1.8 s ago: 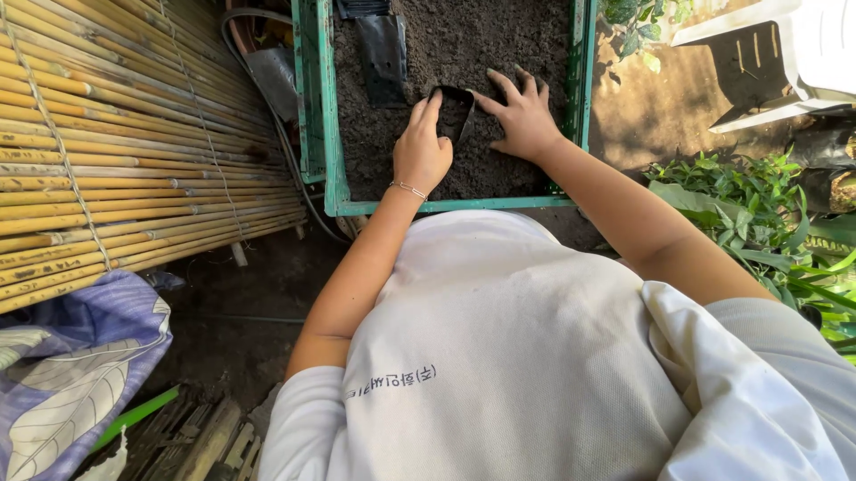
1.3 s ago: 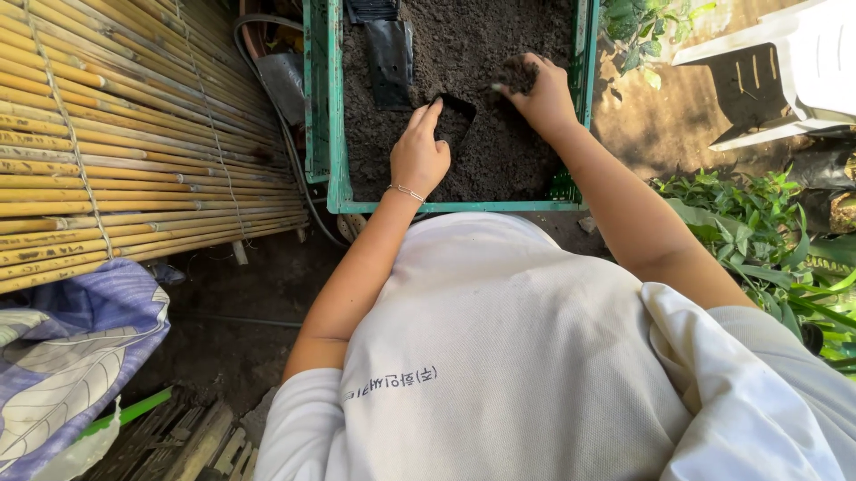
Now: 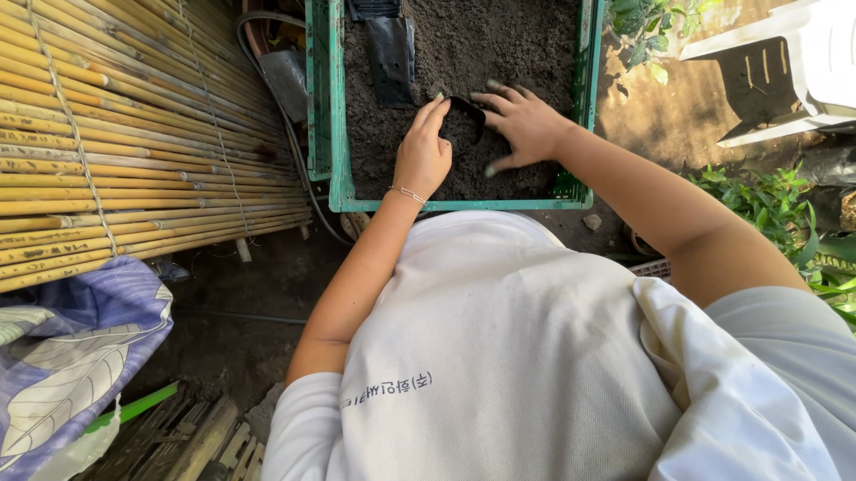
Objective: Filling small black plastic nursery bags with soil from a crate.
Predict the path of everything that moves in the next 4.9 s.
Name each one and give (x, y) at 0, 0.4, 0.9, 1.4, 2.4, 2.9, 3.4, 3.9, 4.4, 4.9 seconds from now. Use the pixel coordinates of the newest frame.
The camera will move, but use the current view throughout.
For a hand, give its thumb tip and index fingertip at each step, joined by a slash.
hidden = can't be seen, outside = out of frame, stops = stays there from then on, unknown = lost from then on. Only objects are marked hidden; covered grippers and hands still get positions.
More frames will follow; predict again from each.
left hand: (438, 138)/(446, 99) (439, 139)/(447, 98) (445, 141)/(455, 92) (446, 142)/(451, 94) (441, 131)/(445, 100) (439, 137)/(450, 101) (443, 140)/(443, 121) (440, 136)/(446, 100) (437, 134)/(440, 101) (433, 132)/(427, 87)
right hand: (490, 172)/(479, 114) (490, 156)/(483, 131) (487, 90)/(470, 106) (474, 123)/(469, 100) (487, 147)/(527, 99) (525, 171)/(529, 130) (453, 133)/(463, 100) (473, 125)/(458, 89) (462, 109)/(452, 97) (463, 105)/(458, 85)

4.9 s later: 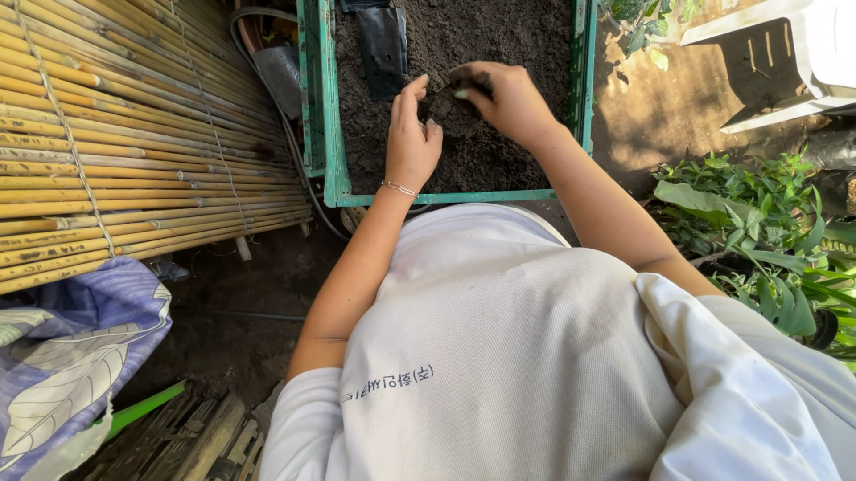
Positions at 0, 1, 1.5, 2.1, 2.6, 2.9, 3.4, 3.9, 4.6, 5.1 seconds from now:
black plastic nursery bag: (452, 112) (461, 120) (461, 119) (458, 118) (467, 117) (466, 119) (442, 131) (438, 126) outside outside
left hand: (431, 123)/(424, 77) (446, 109)/(441, 99) (439, 107)/(432, 104) (438, 116)/(437, 108) (456, 123)/(448, 111) (460, 118)/(448, 115) (435, 114)/(420, 119) (396, 120)/(397, 80) (404, 114)/(391, 87) (381, 73)/(365, 43)
right hand: (461, 95)/(456, 75) (471, 141)/(450, 93) (470, 96)/(472, 78) (480, 107)/(472, 90) (496, 130)/(511, 122) (496, 147)/(499, 134) (451, 157)/(441, 112) (444, 161)/(423, 88) (533, 4)/outside unknown

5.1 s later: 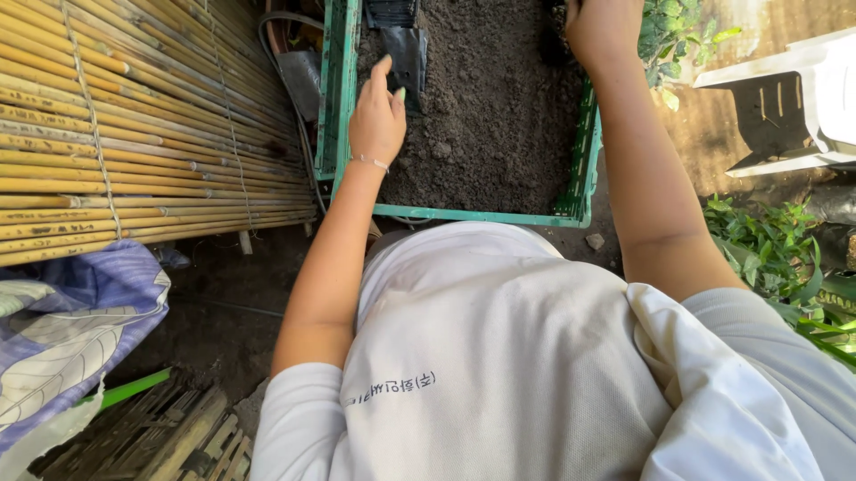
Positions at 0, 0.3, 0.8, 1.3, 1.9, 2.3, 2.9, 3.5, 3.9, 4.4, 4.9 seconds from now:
black plastic nursery bag: (405, 67) (405, 69) (399, 79) (379, 110) (394, 119) (397, 97) (424, 112) (445, 115) (450, 81) (441, 84) (421, 80)
left hand: (400, 88)/(387, 58) (400, 32)/(391, 28) (391, 88)/(383, 79) (374, 136)/(359, 115) (381, 125)/(380, 107) (385, 112)/(389, 74) (425, 134)/(436, 85) (438, 119)/(450, 69) (436, 96)/(449, 43) (417, 100)/(434, 57) (402, 103)/(406, 65)

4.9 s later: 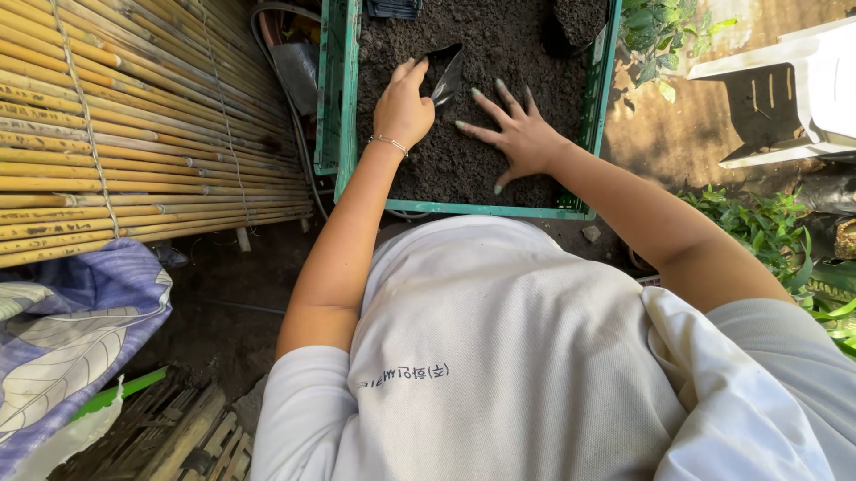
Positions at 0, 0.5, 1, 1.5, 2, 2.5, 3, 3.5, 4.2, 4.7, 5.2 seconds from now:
black plastic nursery bag: (443, 75) (449, 90) (465, 102) (454, 104) (453, 103) (448, 104) (397, 83) (395, 88) (430, 105) stops
left hand: (419, 99)/(423, 59) (424, 97)/(429, 77) (438, 110)/(448, 77) (435, 115)/(441, 72) (438, 105)/(435, 78) (421, 104)/(431, 79) (367, 85)/(370, 57) (363, 89)/(365, 59) (403, 102)/(407, 74) (410, 122)/(420, 82) (416, 118)/(410, 82)
right hand: (501, 194)/(457, 125) (501, 147)/(470, 120) (514, 77)/(508, 74) (462, 73)/(456, 81) (461, 75)/(473, 70) (469, 74)/(474, 46) (419, 91)/(426, 51) (412, 141)/(411, 116) (445, 203)/(422, 187) (473, 102)/(470, 103) (430, 46)/(435, 61)

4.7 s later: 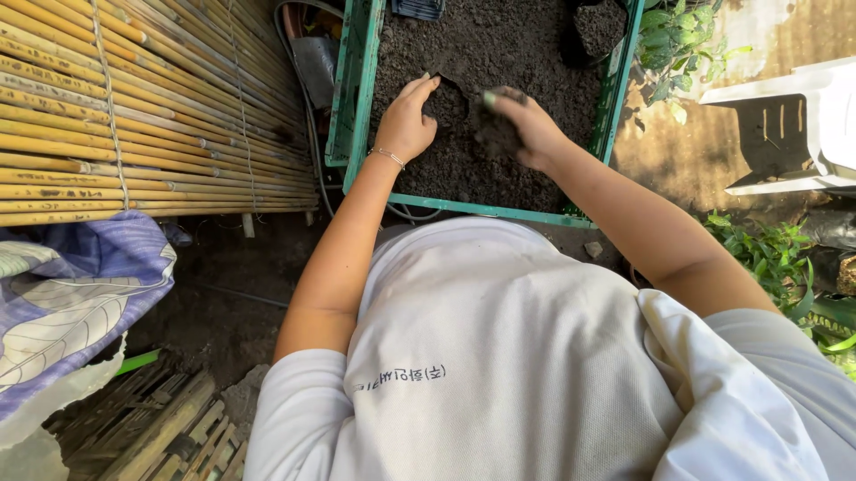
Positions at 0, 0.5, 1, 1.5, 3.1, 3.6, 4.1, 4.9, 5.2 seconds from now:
black plastic nursery bag: (447, 104) (442, 105) (445, 109) (439, 111) (426, 116) (433, 116) (442, 119) (434, 127) (434, 131)
left hand: (423, 117)/(436, 78) (429, 114)/(426, 78) (440, 138)/(428, 128) (442, 143)/(442, 138) (392, 58)/(383, 35) unknown
right hand: (487, 99)/(484, 100) (449, 41)/(453, 56) (452, 62)/(454, 63) (440, 88)/(457, 81) (441, 94)/(442, 69) (434, 138)/(412, 117) (440, 141)/(424, 120) (440, 102)/(446, 90) (448, 113)/(444, 99)

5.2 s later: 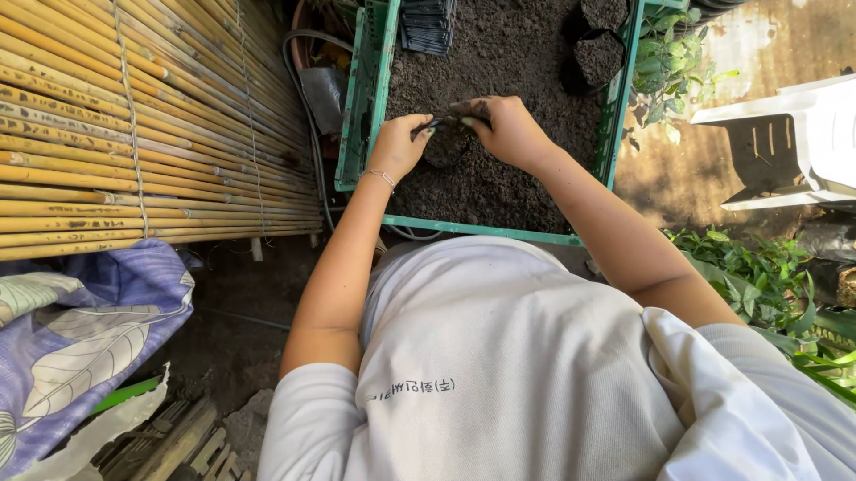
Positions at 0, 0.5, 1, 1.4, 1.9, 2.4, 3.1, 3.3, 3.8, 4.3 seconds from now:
black plastic nursery bag: (448, 142) (442, 144) (446, 144) (436, 148) (463, 125) (571, 104) stops
left hand: (431, 132)/(430, 116) (429, 118)/(428, 119) (430, 126)/(425, 122) (423, 131)/(420, 124) (409, 157)/(408, 139) (409, 151)/(409, 135) (425, 126)/(422, 109) (443, 77)/(426, 79) outside outside
right hand: (465, 124)/(461, 111) (467, 163)/(442, 125) (466, 135)/(458, 116) (446, 185)/(423, 107) (467, 152)/(468, 105) (567, 127)/(581, 82) (550, 133)/(592, 87) (554, 126)/(592, 87) (531, 158)/(541, 148) (513, 154)/(522, 143)

